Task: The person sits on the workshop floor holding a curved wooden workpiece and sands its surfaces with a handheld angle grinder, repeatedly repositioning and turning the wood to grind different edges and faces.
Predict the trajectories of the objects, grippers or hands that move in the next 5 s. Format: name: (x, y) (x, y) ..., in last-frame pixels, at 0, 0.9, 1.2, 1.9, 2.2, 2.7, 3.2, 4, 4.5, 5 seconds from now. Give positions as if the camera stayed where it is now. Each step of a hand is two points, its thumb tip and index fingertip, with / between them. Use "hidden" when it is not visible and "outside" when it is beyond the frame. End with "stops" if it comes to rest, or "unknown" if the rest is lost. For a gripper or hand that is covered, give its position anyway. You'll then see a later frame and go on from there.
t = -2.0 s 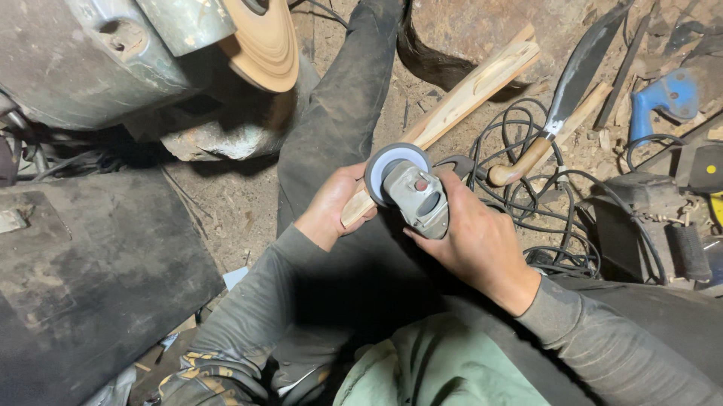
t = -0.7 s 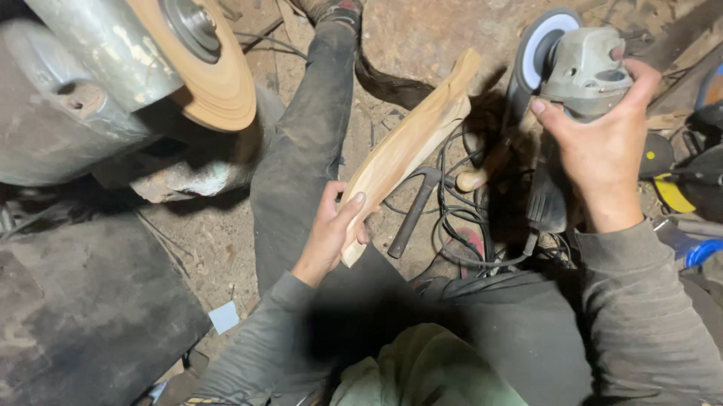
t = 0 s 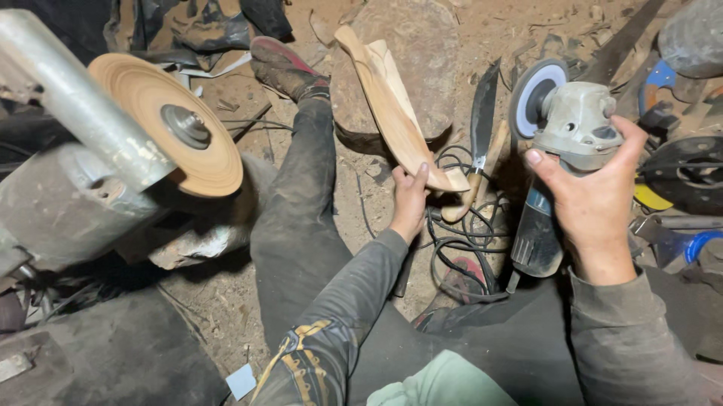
curved wooden workpiece: (393, 118) (416, 140) (385, 156) (373, 189) (373, 190) (364, 197) (369, 188) (364, 176) stops
handheld angle grinder: (571, 138) (595, 135) (556, 138) (473, 161) (451, 169) (403, 206) (469, 130) (459, 132) (463, 125) (434, 146)
left hand: (426, 151)/(416, 149) (398, 173)/(406, 132) (379, 176)/(382, 154) (346, 226)/(340, 204) (347, 229)/(340, 207) (345, 230)/(340, 203) (340, 228)/(338, 203) (331, 215)/(332, 194) stops
right hand: (533, 157)/(607, 122) (557, 148)/(626, 121) (522, 158)/(586, 126) (451, 188)/(496, 141) (436, 200)/(474, 149) (399, 236)/(419, 184) (450, 157)/(492, 106) (443, 160)/(482, 112) (446, 152)/(483, 102) (427, 178)/(455, 127)

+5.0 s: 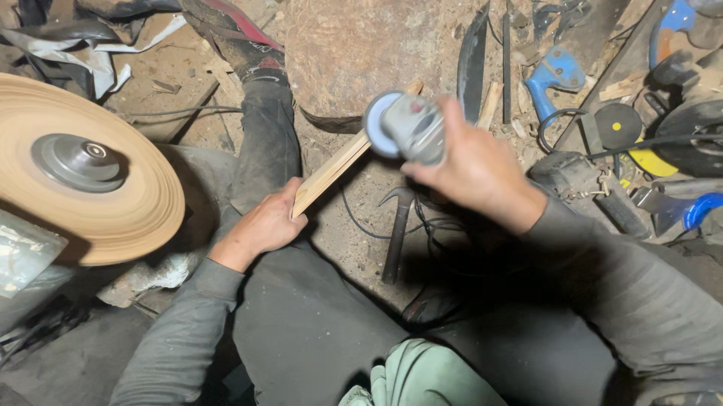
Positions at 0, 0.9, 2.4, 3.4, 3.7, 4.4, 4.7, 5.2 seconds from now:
curved wooden workpiece: (337, 166) (335, 168) (359, 175) (362, 178) (362, 177) (362, 178) (360, 180) (357, 172)
handheld angle grinder: (415, 132) (441, 111) (472, 114) (355, 266) (357, 263) (352, 270) (347, 271) (388, 231)
left hand: (302, 216)/(301, 188) (304, 218)/(301, 194) (326, 184)/(338, 201) (331, 180)/(350, 195) (331, 179)/(351, 195) (330, 180)/(347, 201) (328, 184)/(344, 204) (332, 178)/(347, 199)
right hand: (409, 171)/(439, 106) (421, 149)/(461, 77) (449, 152)/(498, 88) (361, 303)/(370, 235) (359, 296)/(372, 230) (351, 302)/(368, 238) (348, 304)/(361, 240) (380, 264)/(407, 203)

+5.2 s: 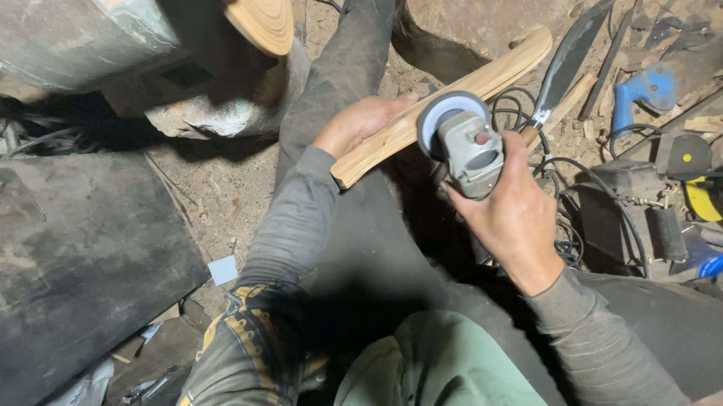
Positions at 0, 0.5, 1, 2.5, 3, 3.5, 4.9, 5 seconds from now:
curved wooden workpiece: (438, 101) (439, 102) (440, 99) (470, 13) (481, 44) (484, 82) (443, 100) (443, 98)
handheld angle grinder: (470, 155) (457, 160) (461, 157) (676, 128) (687, 122) (712, 109) (569, 30) (558, 42)
left hand: (414, 96)/(413, 128) (415, 94)/(409, 130) (416, 94)/(414, 130) (486, 61)/(481, 4) (483, 82)/(488, 26) (502, 108)/(464, 68) (441, 136)/(431, 89) (442, 135)/(431, 89)
right hand: (444, 186)/(506, 130) (439, 195)/(490, 139) (441, 192)/(498, 135) (647, 136)/(711, 116) (660, 131)/outside (675, 118)/outside (550, 71)/(610, 1) (542, 81)/(599, 13)

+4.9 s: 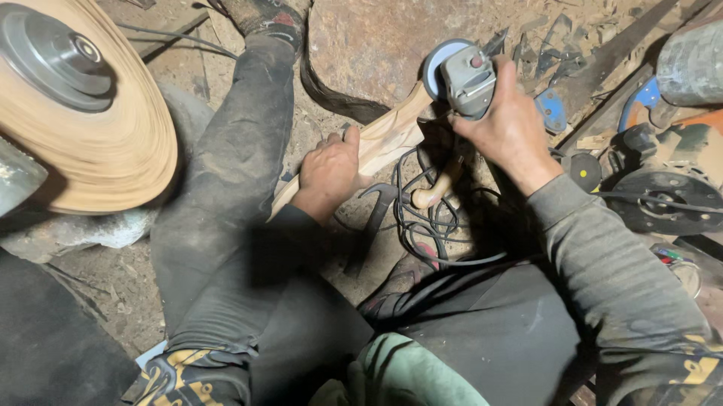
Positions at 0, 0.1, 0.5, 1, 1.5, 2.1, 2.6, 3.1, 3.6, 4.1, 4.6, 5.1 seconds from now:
curved wooden workpiece: (364, 149) (363, 147) (363, 149) (363, 143) (364, 149) (365, 149) (366, 147) (363, 145) (364, 146) (376, 152) (402, 172) (402, 172)
handheld angle grinder: (468, 83) (460, 94) (442, 115) (472, 70) (439, 124) (468, 81) (467, 87) (464, 76) (442, 113) (499, 99) (476, 131) (461, 129)
left hand: (368, 185)/(350, 139) (369, 183)/(350, 139) (367, 181)/(350, 138) (367, 181)/(348, 133) (372, 184)/(349, 132) (375, 185)/(349, 138) (368, 182)/(350, 138) (366, 181)/(348, 134) (366, 181)/(348, 130) (392, 180)/(352, 140) (419, 176)/(389, 154) (419, 173)/(393, 157)
right hand: (458, 121)/(498, 58) (452, 130)/(490, 68) (432, 149)/(469, 87) (458, 109)/(501, 47) (430, 160)/(465, 98) (454, 122)/(496, 58) (456, 123)/(498, 64) (453, 114)/(491, 51) (433, 149)/(467, 87) (468, 126)/(529, 79) (452, 158)/(507, 120) (442, 157)/(491, 112)

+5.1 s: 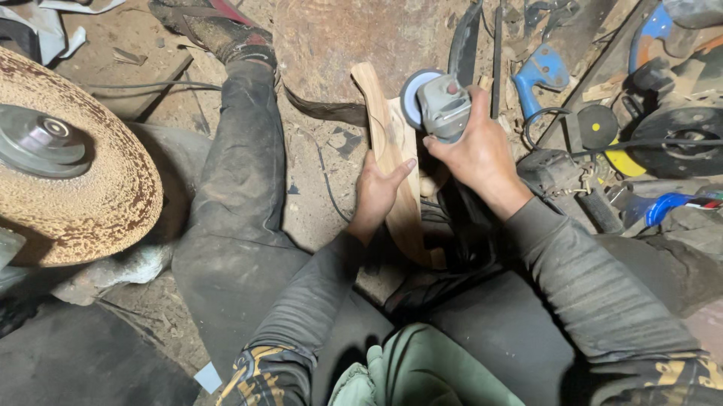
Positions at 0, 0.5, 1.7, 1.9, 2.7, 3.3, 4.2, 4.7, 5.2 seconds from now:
curved wooden workpiece: (396, 164) (398, 163) (398, 162) (397, 160) (396, 158) (394, 155) (394, 159) (392, 160) (383, 152)
handheld angle grinder: (443, 109) (456, 97) (445, 105) (424, 115) (436, 116) (442, 107) (447, 106) (455, 98) (486, 81)
left hand: (413, 161)/(387, 150) (412, 161)/(395, 143) (412, 162)/(394, 146) (415, 163)/(390, 154) (414, 160)/(384, 151) (412, 160)/(382, 152) (411, 160)/(385, 146) (408, 158)/(389, 137) (400, 167)/(384, 133)
right hand: (429, 141)/(470, 85) (434, 125)/(482, 74) (427, 136)/(471, 87) (416, 150)/(454, 94) (422, 150)/(464, 94) (422, 142)/(467, 86) (429, 137)/(474, 84) (432, 127)/(479, 77) (454, 113)/(515, 57)

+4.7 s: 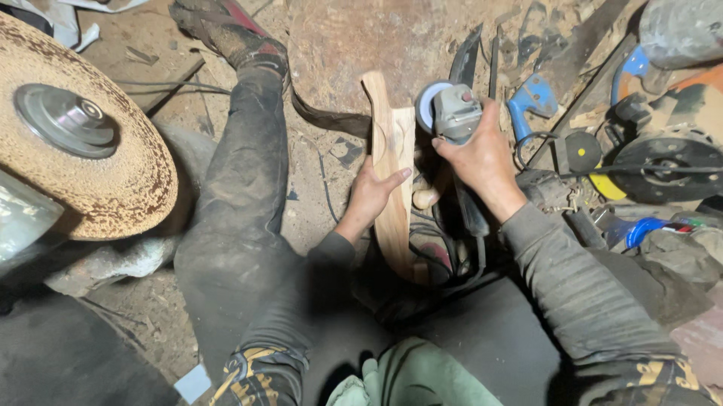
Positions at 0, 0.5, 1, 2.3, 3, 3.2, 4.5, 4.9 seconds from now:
curved wooden workpiece: (393, 171) (385, 163) (398, 137) (336, 128) (337, 133) stops
handheld angle grinder: (456, 116) (488, 102) (529, 93) (448, 141) (447, 142) (447, 142) (446, 138) (447, 131)
left hand: (409, 170)/(391, 150) (402, 178)/(387, 146) (392, 187)/(393, 137) (364, 93)/(347, 104) (356, 92)/(346, 105) (358, 90)/(348, 106) stops
right hand: (434, 142)/(480, 99) (457, 129)/(514, 82) (499, 110)/(566, 73) (435, 171)/(474, 119) (435, 173)/(471, 121) (434, 173)/(470, 120) (434, 170)/(471, 115) (432, 162)/(473, 110)

